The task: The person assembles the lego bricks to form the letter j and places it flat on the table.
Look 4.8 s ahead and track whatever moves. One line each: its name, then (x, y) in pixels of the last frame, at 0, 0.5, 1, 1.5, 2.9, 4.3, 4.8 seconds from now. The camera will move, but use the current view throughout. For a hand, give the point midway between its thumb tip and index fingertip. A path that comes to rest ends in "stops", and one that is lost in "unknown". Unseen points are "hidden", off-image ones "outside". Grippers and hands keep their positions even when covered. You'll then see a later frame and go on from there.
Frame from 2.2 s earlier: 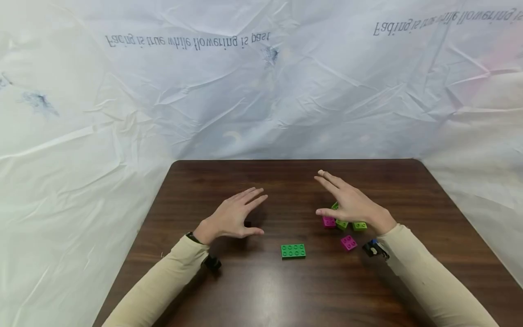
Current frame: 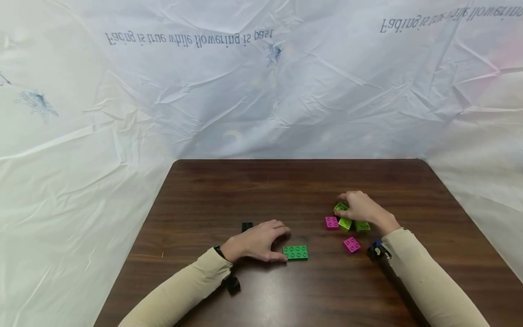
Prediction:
green 2x4 lego brick: (295, 253) (295, 253) (295, 253) (295, 247) (291, 242) stops
lime 2x2 lego brick: (341, 208) (341, 208) (340, 208) (340, 208) (335, 203) (319, 213) (312, 219)
right hand: (339, 209) (339, 209) (339, 210) (340, 209) (336, 205) (318, 215) (310, 222)

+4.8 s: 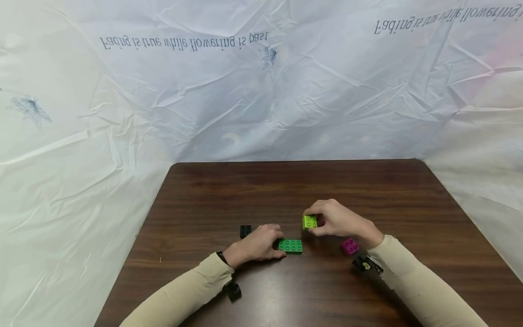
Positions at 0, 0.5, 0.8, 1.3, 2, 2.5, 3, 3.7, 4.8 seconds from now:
lime 2x2 lego brick: (310, 222) (305, 233) (305, 237) stops
left hand: (287, 252) (287, 252) (287, 252) (287, 251) (287, 248) (287, 248) (286, 248) (287, 249) (260, 233)
right hand: (308, 225) (303, 237) (302, 241) (301, 244) (300, 242) (299, 243) stops

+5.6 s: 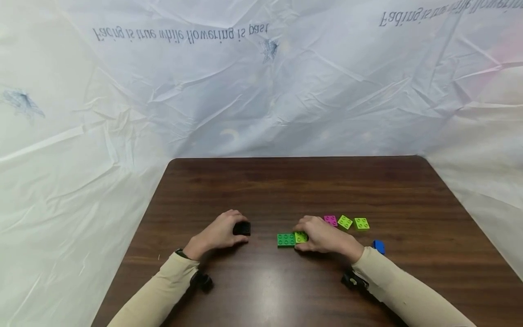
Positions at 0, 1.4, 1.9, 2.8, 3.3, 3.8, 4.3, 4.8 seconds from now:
black 2x2 lego brick: (243, 228) (248, 225) (254, 227) (270, 236) (272, 237) (276, 239) (276, 234) (282, 241)
left hand: (250, 232) (255, 229) (262, 231) (279, 238) (282, 240) (285, 243) (286, 238) (290, 245)

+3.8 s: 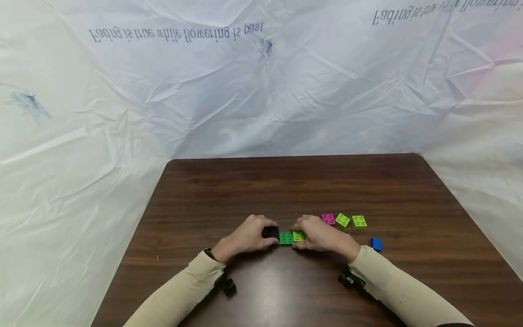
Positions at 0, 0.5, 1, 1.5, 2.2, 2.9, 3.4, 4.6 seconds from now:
green 2x4 lego brick: (286, 238) (286, 238) (286, 238) (290, 238) (280, 222) (274, 215) stops
lime 2x2 lego brick: (299, 236) (297, 230) (302, 235) (302, 235) (290, 220) (284, 212) stops
black 2x2 lego brick: (271, 233) (272, 228) (277, 235) (279, 236) (268, 219) (263, 212) stops
left hand: (281, 236) (281, 232) (286, 239) (286, 240) (276, 224) (271, 215) stops
right hand: (293, 241) (292, 234) (296, 240) (297, 241) (285, 224) (278, 216) (277, 215) (290, 204)

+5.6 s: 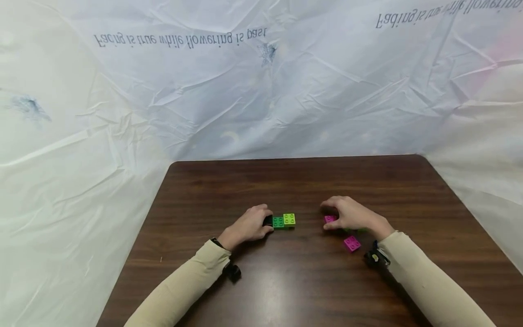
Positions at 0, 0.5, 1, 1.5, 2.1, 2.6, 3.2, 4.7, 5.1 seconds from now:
magenta 2x2 lego brick: (330, 220) (330, 220) (331, 220) (330, 218) (318, 214) (306, 211) (294, 212) (290, 215) (290, 215)
right hand: (325, 218) (327, 223) (327, 225) (326, 223) (314, 216) (302, 213) (289, 216) (286, 220) (285, 221)

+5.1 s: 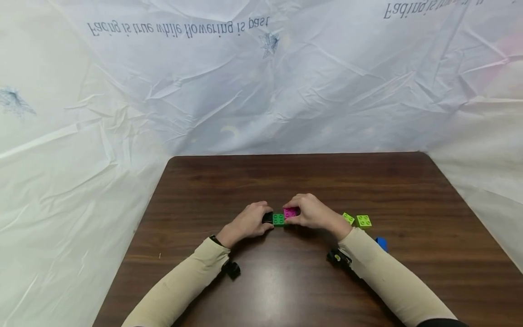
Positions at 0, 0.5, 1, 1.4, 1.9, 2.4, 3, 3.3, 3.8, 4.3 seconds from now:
right hand: (285, 218) (285, 217) (285, 217) (286, 216) (294, 206) (307, 199) (321, 195) (327, 194) (333, 195) (338, 196)

